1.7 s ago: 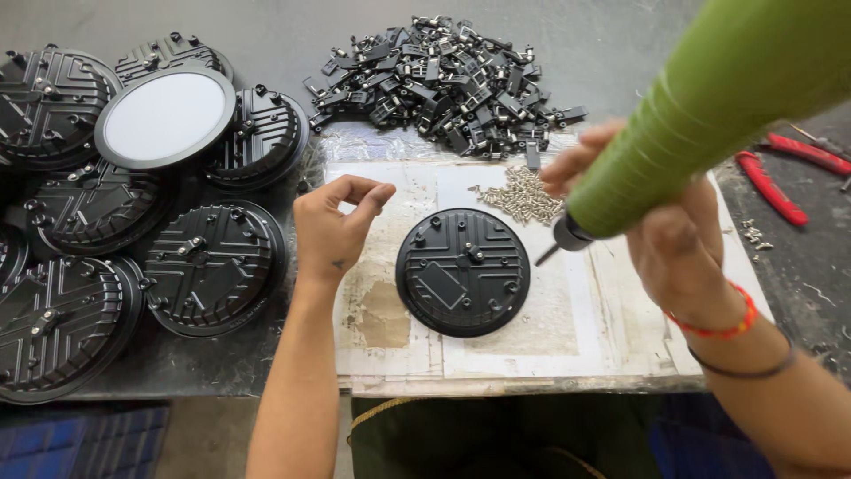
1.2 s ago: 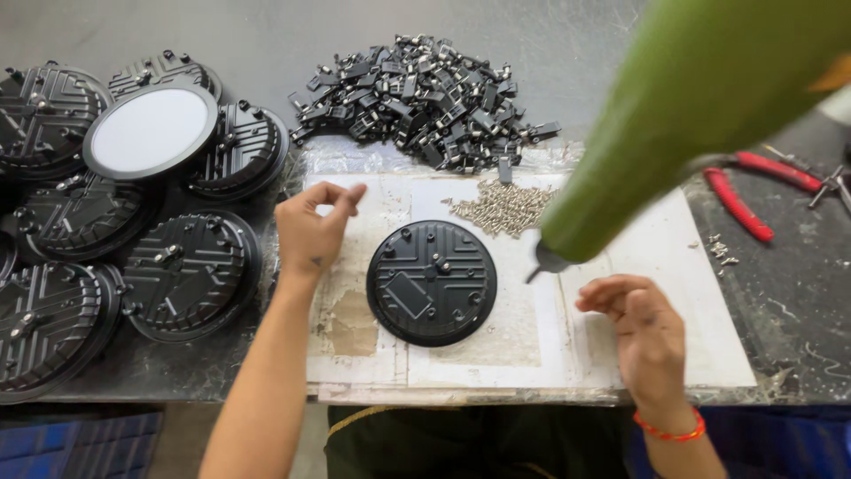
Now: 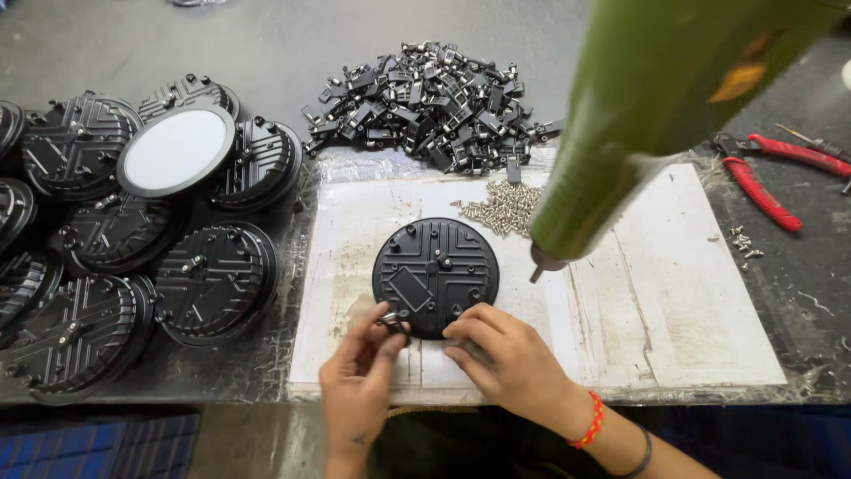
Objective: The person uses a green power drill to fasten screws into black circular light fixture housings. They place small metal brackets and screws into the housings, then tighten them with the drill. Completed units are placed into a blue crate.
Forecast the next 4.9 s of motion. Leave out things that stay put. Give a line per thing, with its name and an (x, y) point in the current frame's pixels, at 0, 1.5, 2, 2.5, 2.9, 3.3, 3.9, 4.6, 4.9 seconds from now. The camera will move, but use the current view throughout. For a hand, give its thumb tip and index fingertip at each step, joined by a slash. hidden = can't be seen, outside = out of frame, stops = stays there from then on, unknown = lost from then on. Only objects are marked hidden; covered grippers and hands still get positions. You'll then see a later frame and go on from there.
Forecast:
black spring clip bracket: (394, 321) (402, 397) (400, 400) (412, 427) (423, 360) (434, 339) (442, 373) (425, 366) (434, 377)
left hand: (399, 341)/(387, 306) (391, 404)/(388, 403) (375, 405)/(391, 408) (401, 434)/(403, 438) (419, 349)/(398, 344) (423, 327)/(405, 318) (434, 360)/(425, 359) (426, 353)/(415, 355) (432, 364)/(421, 364)
right hand: (451, 355)/(452, 337) (419, 401)/(416, 392) (412, 415)/(410, 413) (424, 427)/(430, 438) (417, 382)/(444, 370) (431, 359)/(457, 352) (445, 354)/(443, 346) (569, 259)/(562, 250) (555, 261)/(558, 252)

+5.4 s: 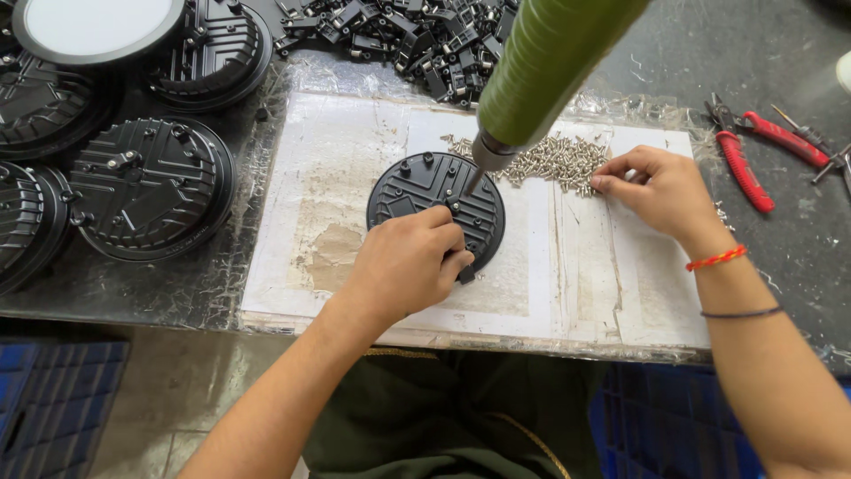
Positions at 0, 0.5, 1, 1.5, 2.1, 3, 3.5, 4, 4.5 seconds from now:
green power drill: (552, 60) (552, 60) (552, 60) (552, 60) (552, 60) (552, 60) (603, 73) (606, 121) (574, 103)
black spring clip bracket: (467, 273) (459, 263) (422, 262) (441, 253) (465, 242) (467, 242) (468, 241) (470, 243) hidden
small silver screw: hidden hidden hidden (573, 183) (459, 231) stops
left hand: (467, 255)/(453, 254) (460, 244)/(444, 244) (438, 245)/(424, 237) (454, 243)/(440, 248) (455, 251)/(439, 250) (450, 249)/(436, 246) (452, 246)/(436, 247) (455, 247)/(439, 246) (450, 238)/(439, 239)
right hand: (598, 184)/(601, 176) (587, 188)/(586, 179) (565, 186)/(567, 179) (576, 188)/(579, 179) (469, 242)/(464, 226) (476, 254)/(461, 232) (618, 18)/outside (623, 84)/(676, 43) (605, 76)/(648, 42)

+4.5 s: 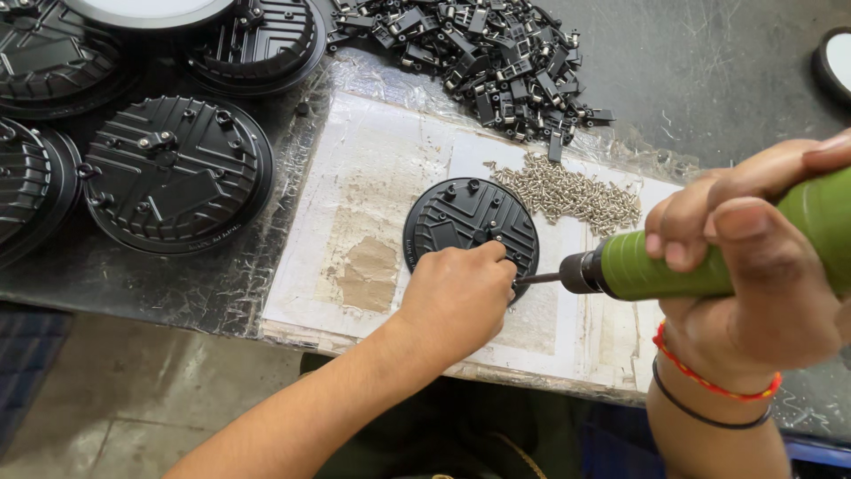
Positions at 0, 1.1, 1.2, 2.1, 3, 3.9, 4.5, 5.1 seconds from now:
green power drill: (738, 246) outside outside (846, 240) (803, 268) (694, 233) (742, 162) (771, 51)
black round light housing: (471, 242) (471, 242) (471, 242) (471, 242) (471, 242) (471, 242) (471, 242) (464, 302)
black spring clip bracket: hidden (494, 298) (494, 298) (494, 298) (494, 298) (494, 298) (494, 298) (425, 310)
small silver screw: hidden hidden (475, 160) (496, 290) (489, 293) (489, 293) hidden hidden
left hand: (508, 292)/(495, 292) (468, 173)/(470, 168) (490, 165)/(493, 159) (498, 302)/(505, 289) (502, 318)/(486, 283) (487, 309)/(473, 271) (493, 319)/(477, 276) (471, 314)/(428, 276)
right hand: (748, 213)/(791, 190) (730, 251)/(777, 195) (733, 257)/(774, 202) (691, 285)/(724, 236) (685, 257)/(737, 225) (602, 215)/(659, 192) (587, 213)/(622, 190) (550, 311)/(524, 302)

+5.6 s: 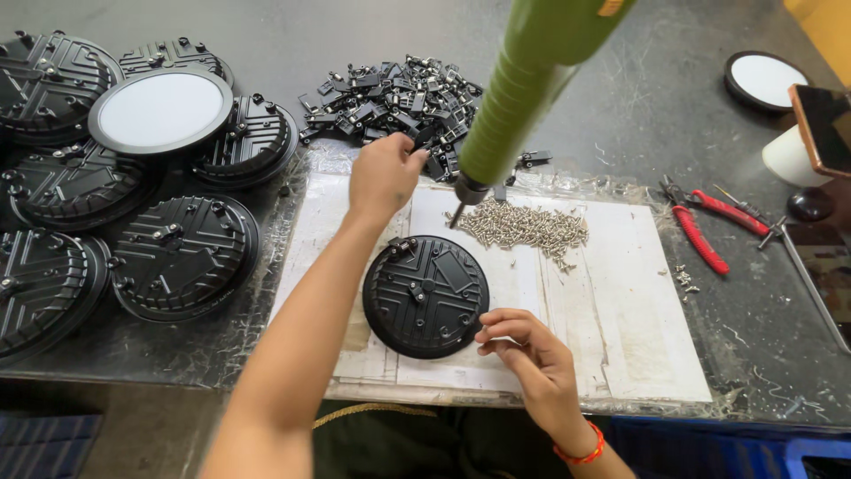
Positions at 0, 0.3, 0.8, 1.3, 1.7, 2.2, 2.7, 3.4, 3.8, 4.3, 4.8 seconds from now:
black spring clip bracket: (422, 138) (428, 149) (399, 176) (460, 357) (462, 356) (463, 354) (470, 367) (485, 376) (472, 342) (475, 350) hidden
left hand: (430, 150)/(412, 146) (444, 155)/(424, 139) (407, 177)/(407, 162) (462, 367)/(450, 351) (448, 367)/(444, 349) (448, 363)/(446, 349) (455, 373)/(453, 374) (477, 378)/(477, 380) (470, 330)/(442, 319) (467, 306)/(465, 306) (483, 301)/(480, 302)
right hand: (505, 346)/(488, 331) (510, 343)/(496, 332) (497, 352)/(489, 336) (487, 363)/(476, 347) (484, 361)/(480, 348) (484, 358)/(481, 344) (489, 369)/(479, 366) (498, 381)/(495, 396) (469, 356)/(494, 360) (477, 365)/(503, 363) (468, 379)/(462, 348)

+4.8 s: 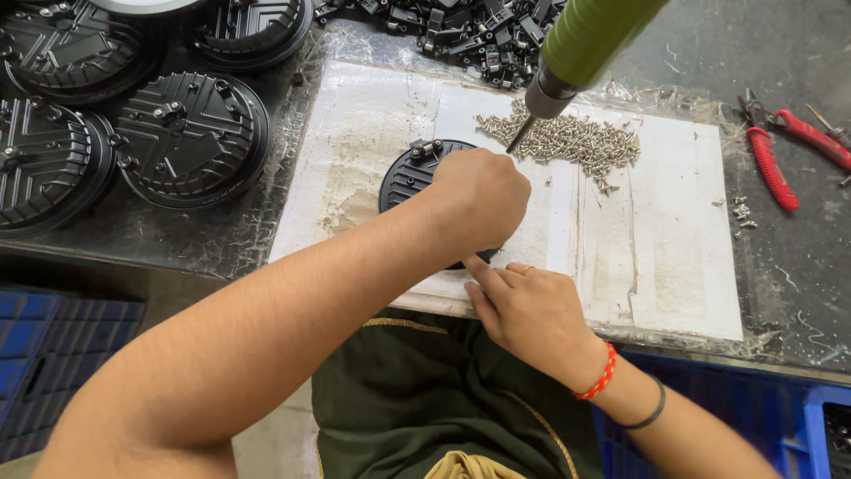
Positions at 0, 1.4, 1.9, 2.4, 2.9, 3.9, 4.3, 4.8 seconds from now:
small silver screw: hidden hidden hidden hidden (575, 164) (496, 219) (496, 216) hidden
left hand: (497, 212)/(494, 213) (482, 214)/(479, 208) (487, 217)/(480, 209) (482, 220)/(476, 209) (478, 232)/(462, 231) (472, 227)/(469, 231) stops
right hand: (472, 286)/(469, 256) (501, 216)/(502, 223) (502, 215)/(508, 225) (502, 214)/(490, 212) (585, 172)/(579, 162) (507, 222)/(503, 209) (504, 223)/(502, 211) (623, 81)/(626, 56)

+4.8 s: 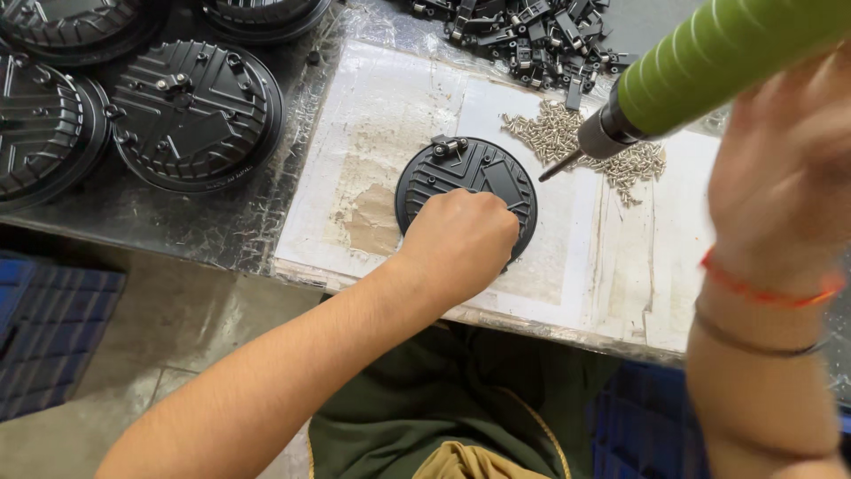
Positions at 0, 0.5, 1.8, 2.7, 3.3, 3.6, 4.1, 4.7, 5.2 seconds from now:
green power drill: (725, 56) (727, 178) (718, 153) (843, 35) (843, 35) (843, 35) (843, 35) (693, 29) (757, 173)
small silver screw: hidden hidden hidden hidden (564, 187) (535, 216) (497, 255) stops
left hand: (490, 241)/(483, 246) (493, 244)/(486, 249) (499, 237)/(495, 245) (509, 275)/(480, 221) (478, 250)/(467, 216) (441, 232)/(446, 207) (443, 234)/(446, 206) (447, 228)/(445, 202) (451, 225)/(447, 205)
right hand: (681, 126)/(686, 98) (732, 139)/(728, 110) (708, 97)/(755, 57) (612, 172)/(602, 160) (566, 189)/(565, 184) (552, 219)/(551, 206) (514, 264)/(509, 255) outside (713, 160)/(746, 148)

